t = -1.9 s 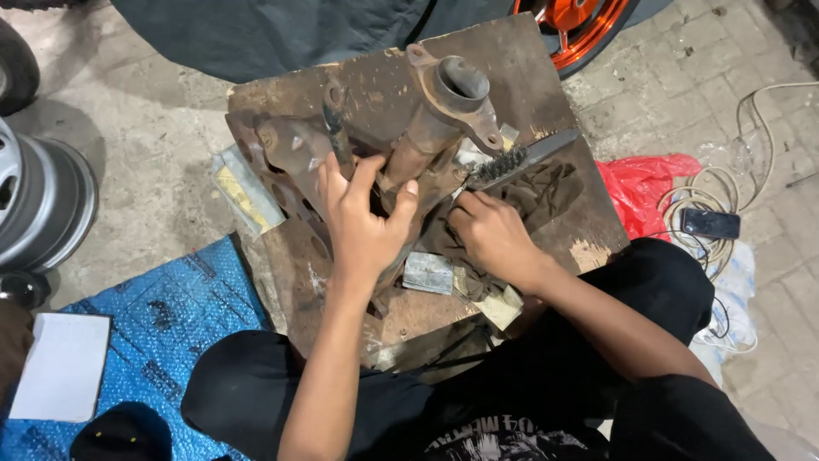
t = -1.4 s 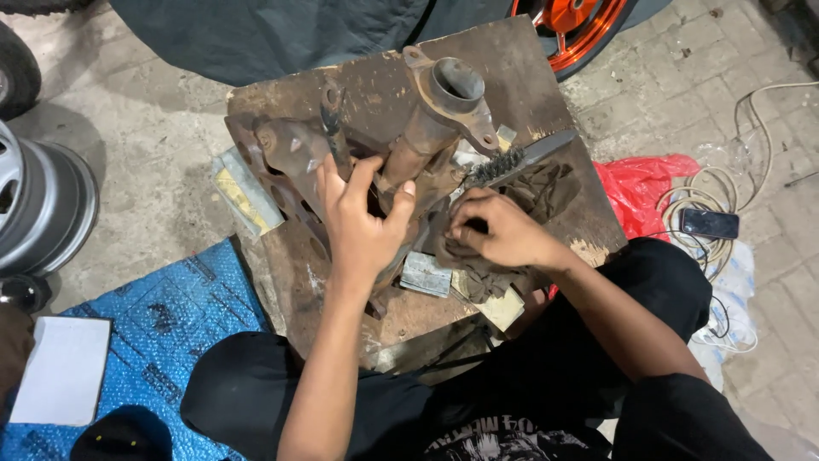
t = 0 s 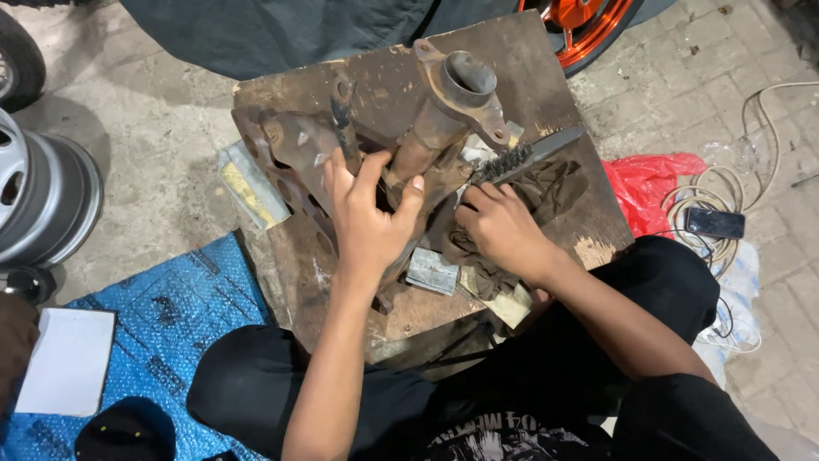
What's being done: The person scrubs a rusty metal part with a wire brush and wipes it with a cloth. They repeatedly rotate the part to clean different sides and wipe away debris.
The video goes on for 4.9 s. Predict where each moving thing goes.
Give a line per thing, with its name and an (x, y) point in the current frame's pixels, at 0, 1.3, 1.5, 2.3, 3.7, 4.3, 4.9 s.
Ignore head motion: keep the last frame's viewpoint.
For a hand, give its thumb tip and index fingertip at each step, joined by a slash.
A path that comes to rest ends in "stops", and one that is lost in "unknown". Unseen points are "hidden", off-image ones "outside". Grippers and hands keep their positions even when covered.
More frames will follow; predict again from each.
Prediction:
right hand: (461, 218)/(466, 221) (439, 177)/(438, 180) (439, 179)/(437, 182) (438, 178)/(436, 184) (431, 189)/(423, 197) (432, 186)/(429, 190) (439, 171)/(434, 180)

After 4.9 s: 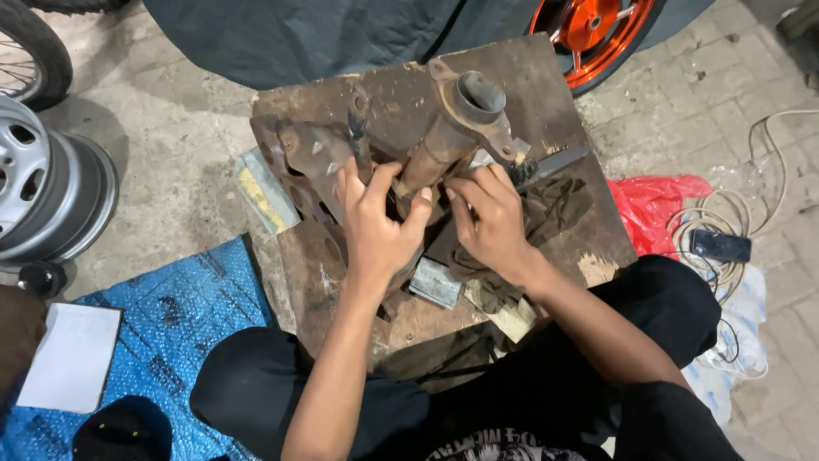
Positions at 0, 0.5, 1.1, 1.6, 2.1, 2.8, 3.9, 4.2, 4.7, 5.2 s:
rusty exhaust manifold: (409, 182) (408, 183) (422, 181) (429, 184) (428, 192) stops
brown cloth rag: (537, 224) (537, 224) (537, 224) (537, 224) (508, 252) (499, 251) (489, 243) (491, 246) (495, 229) (538, 219)
small brown sandpaper piece: hidden hidden (498, 173) (508, 190) (527, 171) (494, 213) hidden hidden (514, 166) hidden
left hand: (426, 192)/(404, 175) (425, 193)/(403, 176) (429, 198)/(403, 174) (428, 198)/(404, 165) (490, 256)/(488, 227) (476, 221)/(476, 215) (462, 224)/(466, 219) (468, 230)/(472, 223) (529, 304)/(527, 270) (428, 220)/(440, 210)
right hand: (451, 181)/(445, 189) (448, 191)/(445, 194) (508, 173)/(502, 174) (517, 197)/(515, 190) (539, 174)/(533, 174) (498, 205)/(499, 210) (493, 199)/(488, 205) (498, 233)/(498, 234) (522, 168)/(516, 166) (459, 188)/(460, 189)

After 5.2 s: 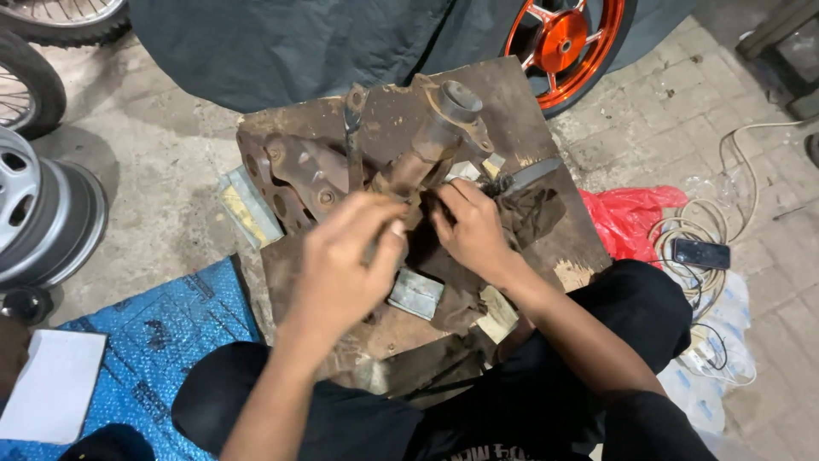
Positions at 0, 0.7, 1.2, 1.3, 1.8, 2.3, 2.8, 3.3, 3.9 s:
rusty exhaust manifold: (394, 187) (381, 192) (374, 187) (375, 185) (384, 175) (382, 178) (383, 177) (385, 181) (386, 183)
left hand: (396, 224)/(407, 215) (412, 199)/(368, 173) (391, 198)/(348, 190) (390, 197)/(354, 190) (392, 200)/(377, 200) (390, 198)/(375, 198) (390, 198)/(377, 198) (389, 200)/(378, 201) (392, 200)/(379, 205)
right hand: (431, 198)/(433, 200) (432, 198)/(433, 202) (414, 206)/(414, 206) (419, 197)/(419, 197) (421, 204)/(420, 205) (417, 216)/(412, 216) (417, 214)/(410, 216) (423, 201)/(416, 204) (423, 199)/(418, 200)

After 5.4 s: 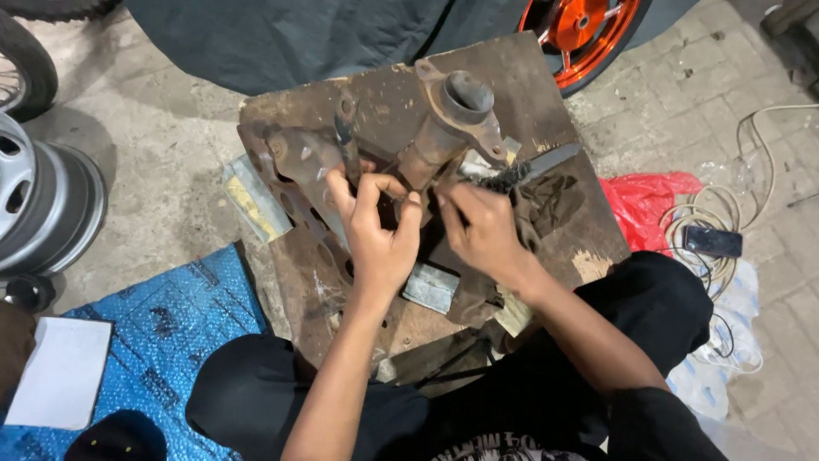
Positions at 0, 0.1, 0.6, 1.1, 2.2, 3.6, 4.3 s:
rusty exhaust manifold: (407, 177) (407, 178) (412, 180) (429, 190) stops
brown cloth rag: (531, 219) (531, 219) (531, 219) (531, 219) (493, 203) (502, 208) (508, 197)
small brown sandpaper piece: hidden hidden (447, 198) (552, 151) (496, 193) hidden hidden
left hand: (413, 195)/(399, 203) (412, 195)/(398, 204) (415, 196)/(400, 204) (448, 217)/(430, 198) (485, 228)/(482, 196) (468, 220)/(480, 200) (426, 198)/(424, 200)
right hand: (445, 189)/(438, 199) (438, 209)/(431, 218) (459, 194)/(449, 197) (566, 152)/(558, 151) (509, 196)/(500, 195) (510, 206)/(502, 220) (481, 199)/(476, 199)

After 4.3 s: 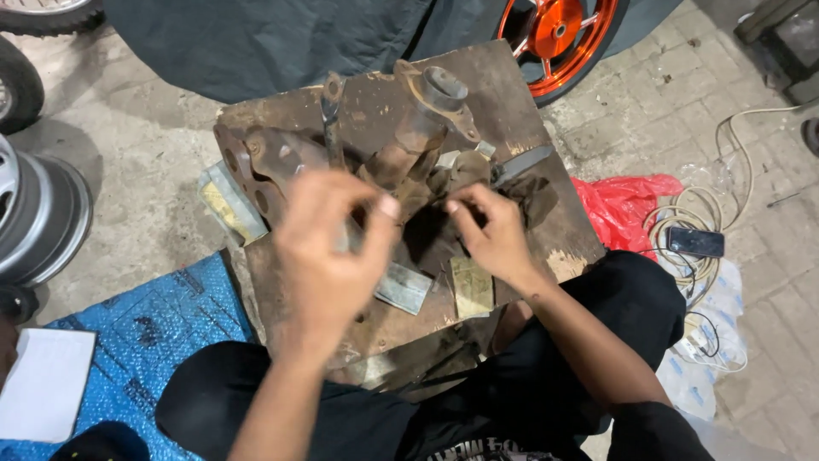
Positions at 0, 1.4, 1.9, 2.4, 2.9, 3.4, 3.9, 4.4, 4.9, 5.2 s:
rusty exhaust manifold: (381, 177) (364, 174) (362, 179) (363, 178) (369, 181) (369, 183) (373, 185) (367, 185) stops
brown cloth rag: (471, 186) (471, 186) (471, 186) (471, 186) (450, 211) (461, 202) (466, 186) stops
left hand: (385, 199)/(383, 200) (382, 196)/(350, 214) (375, 195)/(350, 215) (376, 193)/(346, 209) (380, 196)/(349, 214) (380, 197)/(341, 218) (381, 200)/(340, 221) (374, 200)/(333, 221) stops
right hand: (452, 203)/(448, 203) (406, 188)/(406, 189) (401, 202)/(399, 205) (440, 176)/(435, 180) (462, 170)/(465, 170) (484, 159)/(485, 163) (427, 193)/(426, 197) (402, 199)/(400, 206) (400, 208)/(397, 217) (396, 208)/(391, 216)

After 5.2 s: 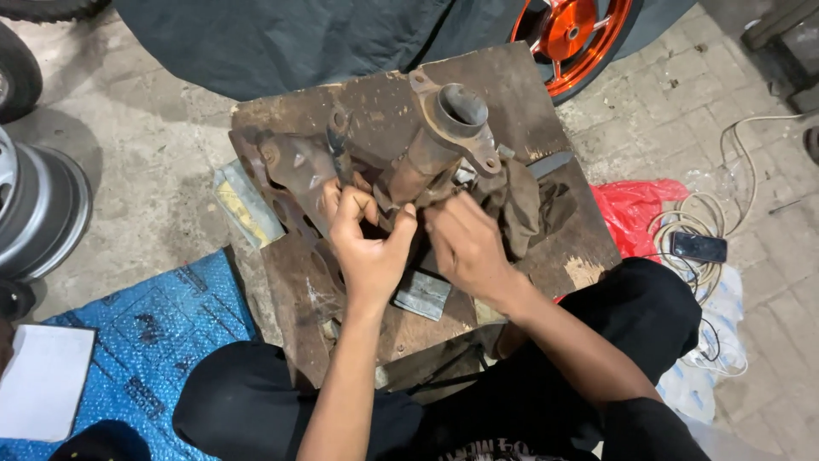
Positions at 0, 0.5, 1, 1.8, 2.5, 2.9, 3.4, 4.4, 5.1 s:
brown cloth rag: (517, 202) (517, 202) (517, 202) (509, 226) (476, 212) (471, 211) (470, 212) (489, 227) (516, 262)
small brown sandpaper piece: hidden (460, 202) (529, 182) (519, 207) hidden hidden hidden (523, 194) (490, 226)
left hand: (407, 207)/(365, 229) (414, 202)/(386, 210) (414, 205)/(391, 194) (483, 233)/(489, 226) (465, 247)/(467, 218) (464, 238)/(464, 215) (477, 252)/(472, 225) (532, 277)/(531, 243) (496, 233)/(495, 234)
right hand: (429, 214)/(422, 222) (470, 203)/(463, 203) (531, 183)/(532, 178) (525, 210)/(525, 211) (489, 231)/(486, 230) (474, 250)/(477, 250) (491, 217)/(496, 225) (529, 190)/(529, 184) (495, 223)/(490, 222)

